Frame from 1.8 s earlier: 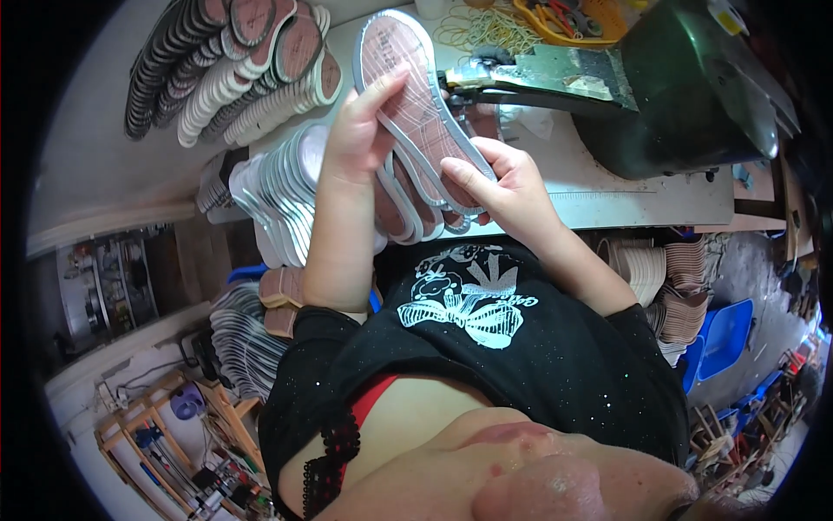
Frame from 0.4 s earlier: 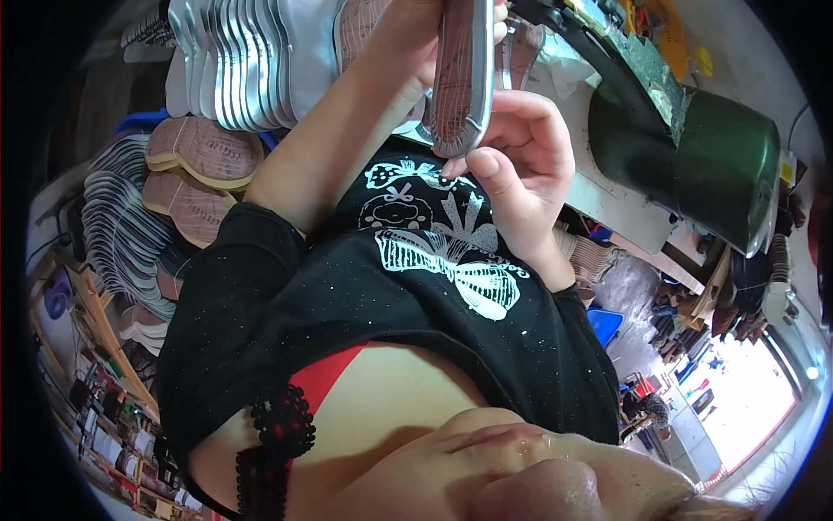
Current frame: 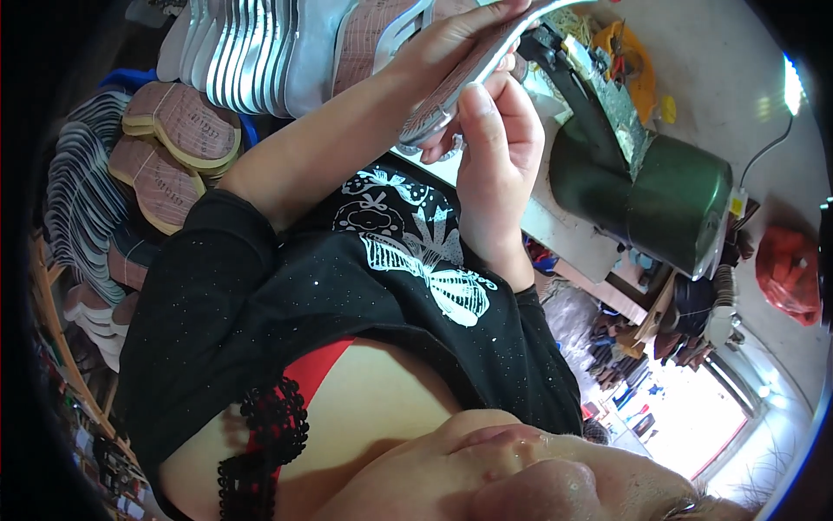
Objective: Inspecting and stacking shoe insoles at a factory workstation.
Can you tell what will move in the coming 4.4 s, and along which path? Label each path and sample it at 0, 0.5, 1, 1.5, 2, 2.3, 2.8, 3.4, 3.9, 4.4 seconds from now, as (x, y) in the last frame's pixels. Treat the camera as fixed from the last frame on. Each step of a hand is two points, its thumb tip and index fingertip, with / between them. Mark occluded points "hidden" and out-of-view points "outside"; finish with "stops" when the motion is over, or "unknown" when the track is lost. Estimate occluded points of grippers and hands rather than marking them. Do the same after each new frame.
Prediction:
brown insole with silver edging: (479, 63) (476, 48) (455, 10) (512, 8) outside (513, 1) (517, 10) (519, 11) outside (548, 29)
left hand: outside/(528, 29) outside/(542, 27) outside (555, 12)/(565, 15) (544, 12)/(546, 7) (544, 16)/(552, 19) (551, 18)/(553, 5) (549, 24)/(559, 16) outside (555, 14)/(557, 23)
right hand: (461, 95)/(459, 109) (452, 81)/(445, 104) (507, 90)/(506, 74) (521, 83)/(527, 72) (495, 78)/(513, 86) (512, 77)/(513, 82) (499, 74)/(503, 81) (518, 72)/(512, 75) (558, 140)/(543, 129) (545, 78)/(509, 84)

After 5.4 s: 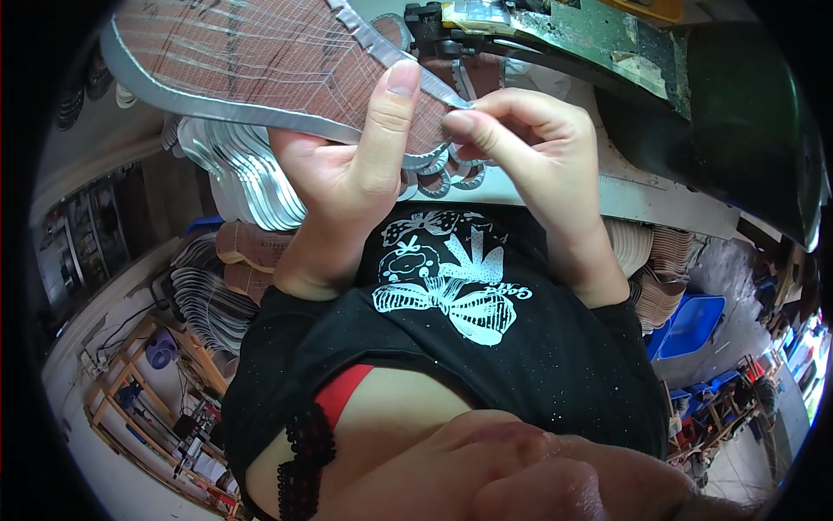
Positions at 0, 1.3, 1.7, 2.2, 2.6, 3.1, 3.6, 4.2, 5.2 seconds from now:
brown insole with silver edging: (293, 72) (247, 116) (247, 158) (389, 16) outside (452, 1) (461, 12) (329, 75) (375, 95)
brown insole with silver edging: (267, 163) (267, 163) (267, 163) (267, 163) (267, 163) (267, 163) (267, 163) (267, 163) (302, 135)
left hand: (412, 80)/(383, 41) (407, 94)/(389, 71) (439, 118)/(404, 91) outside outside outside outside (233, 122)/(325, 31) (313, 123)/(268, 119)
right hand: (461, 118)/(458, 124) (465, 112)/(450, 94) (462, 109)/(452, 98) (434, 100)/(410, 122) (460, 46)/(417, 62) (481, 30)/(434, 59) (480, 21)/(441, 53) (430, 163)/(434, 121) (403, 186)/(421, 137)

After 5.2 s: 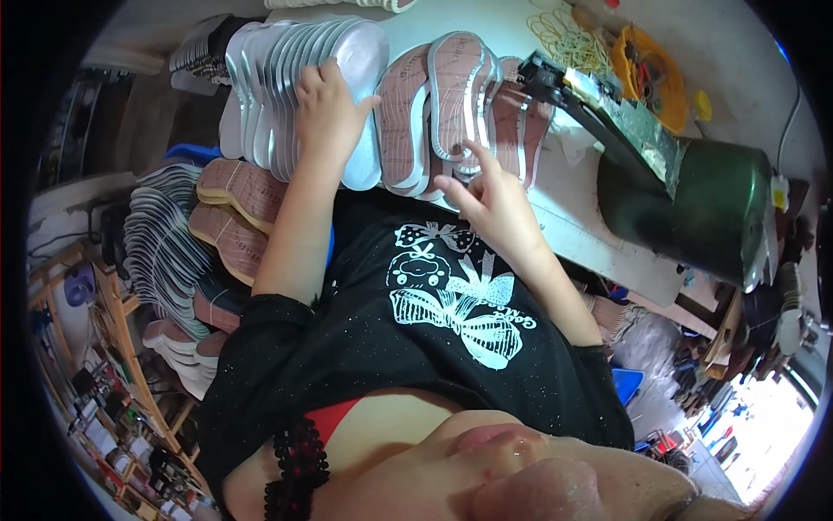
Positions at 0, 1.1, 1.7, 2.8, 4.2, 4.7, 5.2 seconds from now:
brown insole with silver edging: (362, 102) (498, 105) (564, 170) (533, 128) (567, 86) (561, 66) (558, 58)
left hand: (372, 97)/(333, 72) (486, 74)/(496, 25) (572, 120)/(569, 95) (535, 124)/(521, 67) (566, 26)/(561, 25) (562, 36)/(563, 13) (556, 52)/(536, 36)
right hand: (450, 183)/(473, 151) (463, 171)/(471, 138) (567, 183)/(557, 126) (507, 182)/(493, 174) (569, 130)/(543, 123) (573, 85)/(548, 79) (582, 85)/(546, 73)

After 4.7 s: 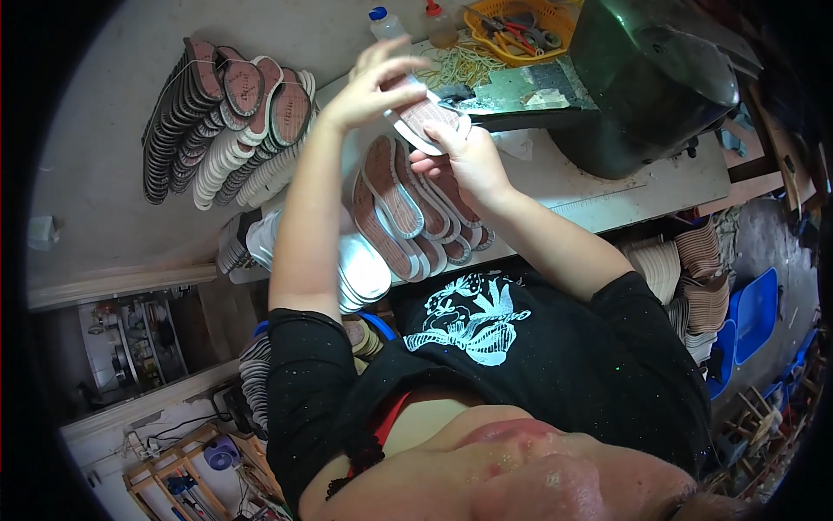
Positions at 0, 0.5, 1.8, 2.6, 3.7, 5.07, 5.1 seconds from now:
brown insole with silver edging: (422, 115) (409, 116) (398, 185) (437, 142) (420, 113) (443, 161) (443, 160)
left hand: (412, 89)/(403, 69) (415, 106)/(399, 107) (424, 121)/(416, 141) (422, 87)/(402, 109) (418, 107)/(423, 90) (424, 124)/(396, 145) (423, 122)/(397, 143)
right hand: (431, 123)/(420, 134) (433, 118)/(416, 132) (436, 115)/(424, 125) (442, 155)/(436, 154) (436, 118)/(422, 135) (444, 143)/(442, 154) (446, 143)/(444, 156)

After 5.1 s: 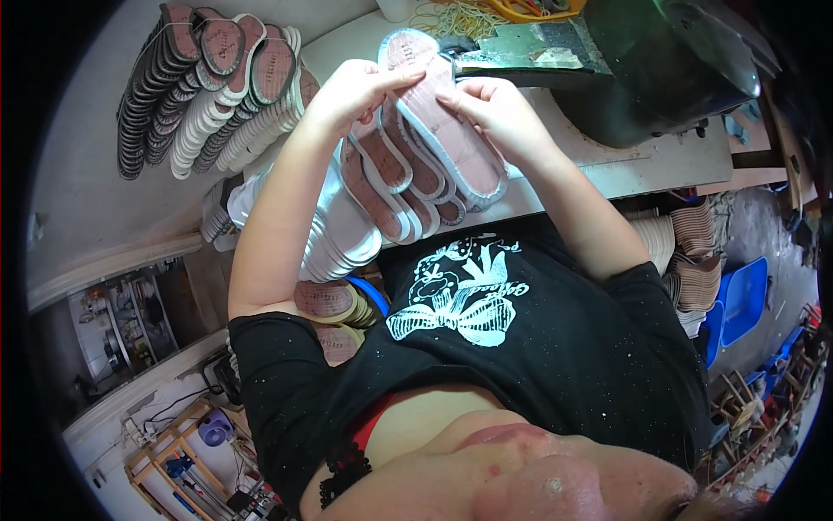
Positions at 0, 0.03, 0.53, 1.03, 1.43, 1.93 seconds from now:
brown insole with silver edging: (440, 117) (441, 116) (443, 75) (373, 173) (378, 184) (403, 138)
left hand: (420, 77)/(389, 99) (420, 75)/(389, 98) (402, 41)/(380, 67) (261, 141)/(307, 130) (270, 193)/(325, 172) (337, 135)/(320, 128)
right hand: (442, 98)/(439, 110) (444, 98)/(442, 112) (464, 93)/(456, 109) (462, 208)/(443, 186) (470, 208)/(447, 186) (452, 178)/(433, 138)

